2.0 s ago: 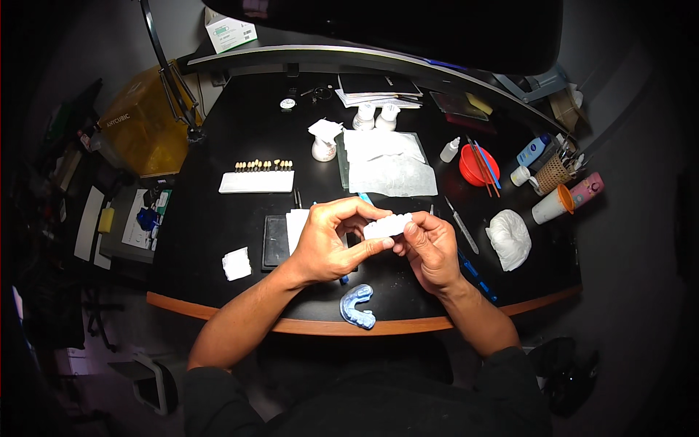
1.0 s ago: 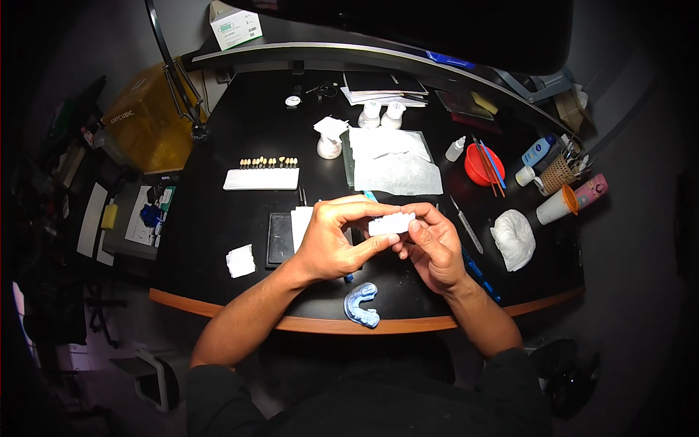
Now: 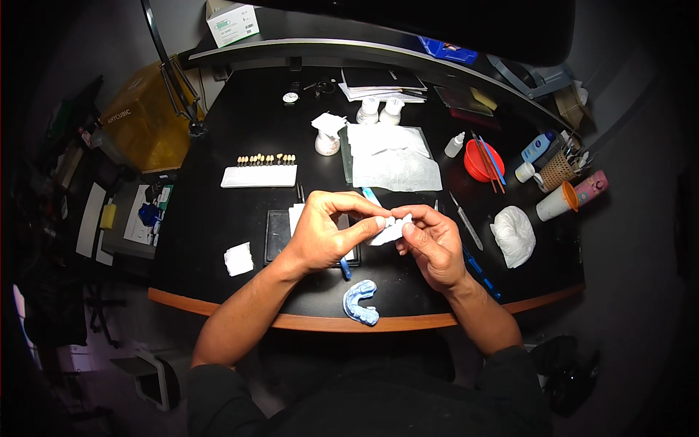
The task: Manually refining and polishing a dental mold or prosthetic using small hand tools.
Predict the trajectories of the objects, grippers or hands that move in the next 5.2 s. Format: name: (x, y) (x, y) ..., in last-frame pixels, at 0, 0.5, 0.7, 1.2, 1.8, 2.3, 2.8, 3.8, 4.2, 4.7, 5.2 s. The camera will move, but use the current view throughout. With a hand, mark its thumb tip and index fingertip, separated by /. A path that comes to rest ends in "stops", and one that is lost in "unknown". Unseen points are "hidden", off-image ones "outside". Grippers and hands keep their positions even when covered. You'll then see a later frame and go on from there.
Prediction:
white dental model: (391, 231) (394, 221) (391, 220) (392, 218) (394, 221) (394, 215) (391, 224) (382, 221) (382, 223) (388, 222) (390, 216)
left hand: (381, 225)/(388, 216) (388, 240)/(394, 214) (388, 238)/(393, 211) (388, 236)/(394, 208) (381, 228)/(391, 199) (385, 228)/(390, 187) (386, 225)/(393, 207) (383, 235)/(384, 213) (386, 236)/(385, 214) (383, 231)/(389, 210) (381, 230)/(381, 178)
right hand: (406, 226)/(392, 212) (414, 216)/(397, 205) (412, 216)/(396, 206) (410, 218)/(397, 207) (397, 236)/(400, 213) (398, 237)/(403, 217) (397, 239)/(398, 223) (396, 228)/(392, 212) (396, 229)/(392, 214) (391, 238)/(396, 222) (392, 241)/(401, 212)

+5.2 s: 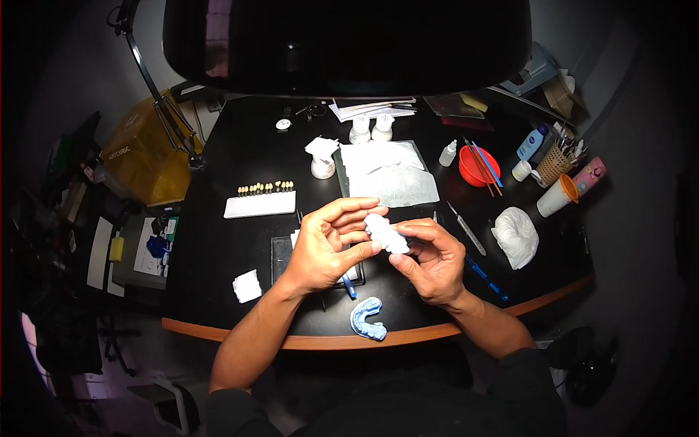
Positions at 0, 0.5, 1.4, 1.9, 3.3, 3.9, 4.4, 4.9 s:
white dental model: (386, 234) (384, 238) (376, 240) (376, 241) (377, 244) (382, 245) (380, 251) (381, 252)
left hand: (378, 248)/(373, 197) (377, 247)/(380, 209) (382, 254)/(383, 227) (381, 254)/(382, 229) (382, 256)/(381, 232) (375, 253)/(379, 236) (370, 249)/(377, 242) (370, 252)/(379, 243)
right hand: (391, 258)/(396, 229) (387, 262)/(397, 238) (399, 230)/(387, 231) (398, 231)/(389, 244) (396, 234)/(386, 245) stops

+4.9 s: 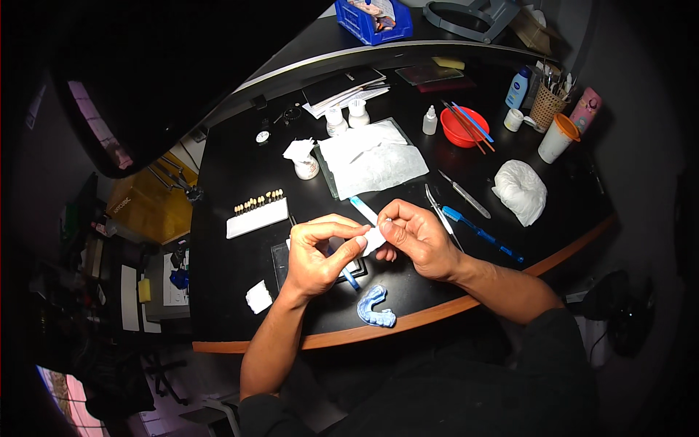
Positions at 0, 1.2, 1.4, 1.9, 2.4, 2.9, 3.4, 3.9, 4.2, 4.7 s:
left hand: (361, 241)/(369, 231) (352, 232)/(358, 221) (363, 237)/(367, 227) (369, 245)/(372, 232) (367, 240)/(370, 228) (369, 242)/(369, 231) (368, 240)/(372, 232) (362, 233)/(364, 228) (366, 238)/(369, 231) (366, 236)/(370, 229)

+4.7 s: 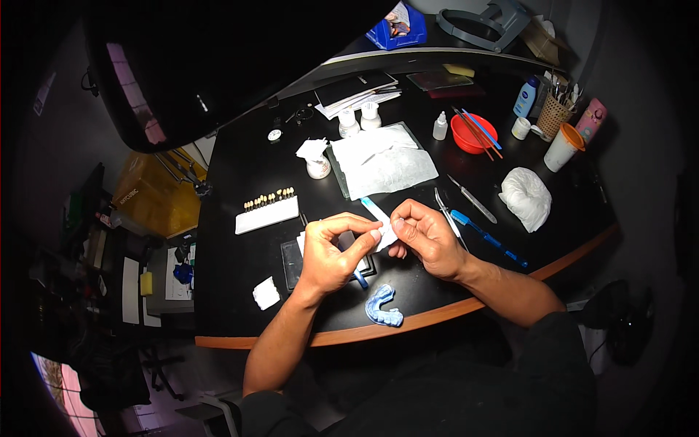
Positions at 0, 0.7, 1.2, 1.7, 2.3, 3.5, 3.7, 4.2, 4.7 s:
left hand: (377, 236)/(381, 229) (373, 231)/(376, 226) (378, 237)/(381, 232) (377, 234)/(380, 229) (375, 236)/(379, 228) (384, 246)/(382, 223) (387, 247)/(384, 229) (387, 246)/(382, 227) (381, 238)/(375, 221)

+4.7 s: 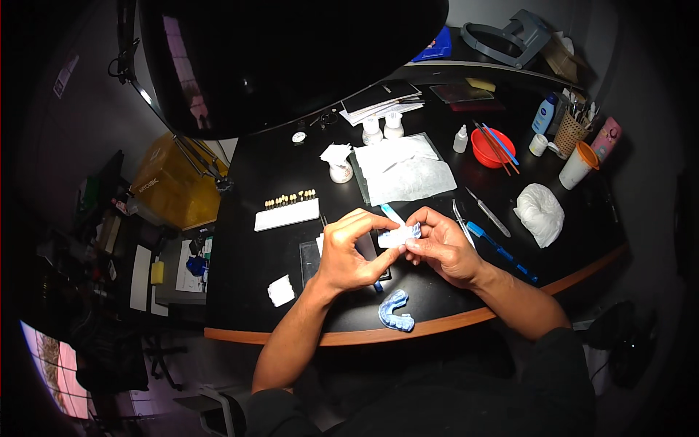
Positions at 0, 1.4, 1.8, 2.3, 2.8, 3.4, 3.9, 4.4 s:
right hand: (409, 242)/(404, 228) (410, 240)/(404, 222) (407, 245)/(402, 226) (408, 237)/(401, 225) (411, 236)/(403, 224) (409, 236)/(403, 220) (413, 235)/(405, 219) (418, 227)/(406, 216)

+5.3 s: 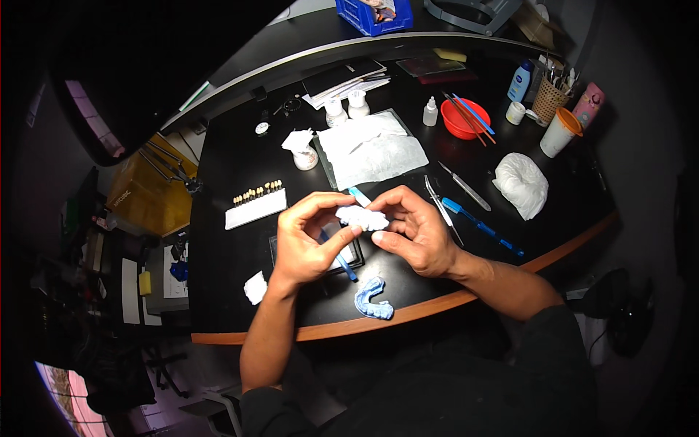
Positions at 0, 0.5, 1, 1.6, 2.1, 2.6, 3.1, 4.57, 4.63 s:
white dental model: (363, 217) (350, 208) (349, 217) (330, 194) (346, 201) (362, 208) (307, 171) (372, 222) (371, 223)
metal scalpel: (465, 187) (465, 187) (465, 187) (457, 180) (454, 169) (442, 204) (402, 291) (423, 242) (419, 244)
blue horseshoe-shaped dental cast: (369, 299) (369, 299) (369, 299) (369, 299) (369, 299) (369, 299) (370, 301) (380, 275) (380, 275)
left hand: (358, 229)/(353, 199) (343, 215)/(342, 206) (341, 214)/(343, 206) (316, 194)/(320, 185) (346, 215)/(342, 189) (355, 215)/(356, 196) (302, 179)/(300, 162) (359, 223)/(362, 214) (361, 224)/(363, 215)
right hand: (377, 237)/(372, 207) (397, 210)/(392, 198) (453, 166)/(451, 163) (469, 178)/(468, 172) (463, 156)/(458, 153) (425, 200)/(437, 182) (384, 292)/(393, 280) (403, 240)/(414, 221) (403, 244)/(414, 225)

